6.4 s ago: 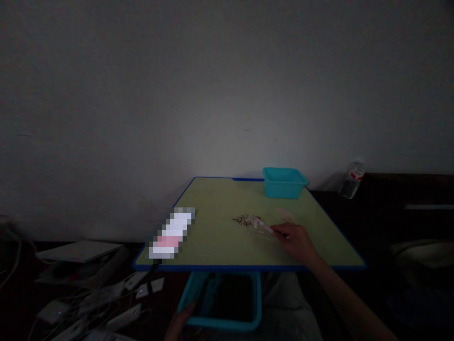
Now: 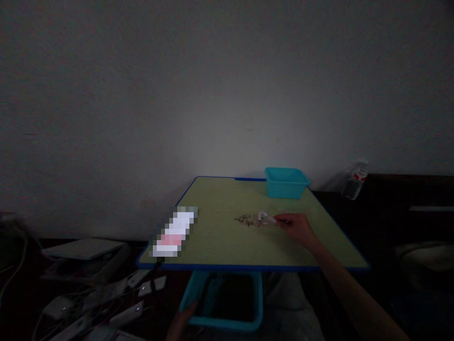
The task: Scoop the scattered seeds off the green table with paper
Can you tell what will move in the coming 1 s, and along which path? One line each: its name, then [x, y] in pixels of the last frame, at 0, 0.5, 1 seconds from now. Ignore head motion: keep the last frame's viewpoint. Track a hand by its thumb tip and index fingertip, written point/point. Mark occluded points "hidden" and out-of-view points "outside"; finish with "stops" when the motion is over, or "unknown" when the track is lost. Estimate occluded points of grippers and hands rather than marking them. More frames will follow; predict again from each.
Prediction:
small piece of white paper: [266, 219] [257, 220] [258, 222]
right hand: [279, 221]/[273, 219] [271, 224]/[264, 221] [272, 227]/[264, 223]

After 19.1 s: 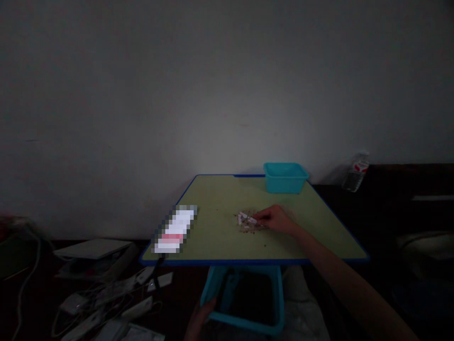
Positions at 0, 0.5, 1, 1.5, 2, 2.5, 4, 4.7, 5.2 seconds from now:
small piece of white paper: [247, 221] [247, 222] [246, 224] [246, 225] [265, 223] [263, 223] [277, 222] [272, 222] [267, 226]
right hand: [259, 223]/[252, 219] [260, 224]/[252, 220] [260, 226]/[252, 222] [259, 227]/[253, 223] [278, 227]/[271, 224] [277, 228]/[270, 224] [289, 227]/[283, 224] [284, 226]/[277, 223] [280, 231]/[273, 228]

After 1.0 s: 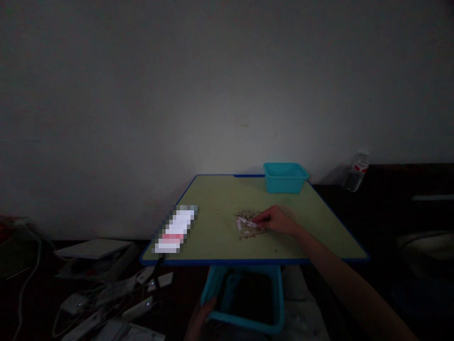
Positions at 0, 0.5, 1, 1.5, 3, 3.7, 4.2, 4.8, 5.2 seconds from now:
small piece of white paper: [246, 224] [246, 225] [264, 223] [263, 223] [277, 222] [272, 222] [267, 226] [280, 230] [279, 246]
teal plastic tub with dark soil: [244, 296] [244, 297] [243, 297] hidden [250, 296] [249, 297] [249, 297] [253, 296] [257, 294]
right hand: [260, 227]/[252, 222] [259, 227]/[253, 224] [278, 228]/[271, 224] [277, 228]/[270, 224] [289, 227]/[283, 224] [284, 226]/[277, 223] [280, 232]/[273, 228] [292, 238]/[285, 233] [294, 254]/[286, 249]

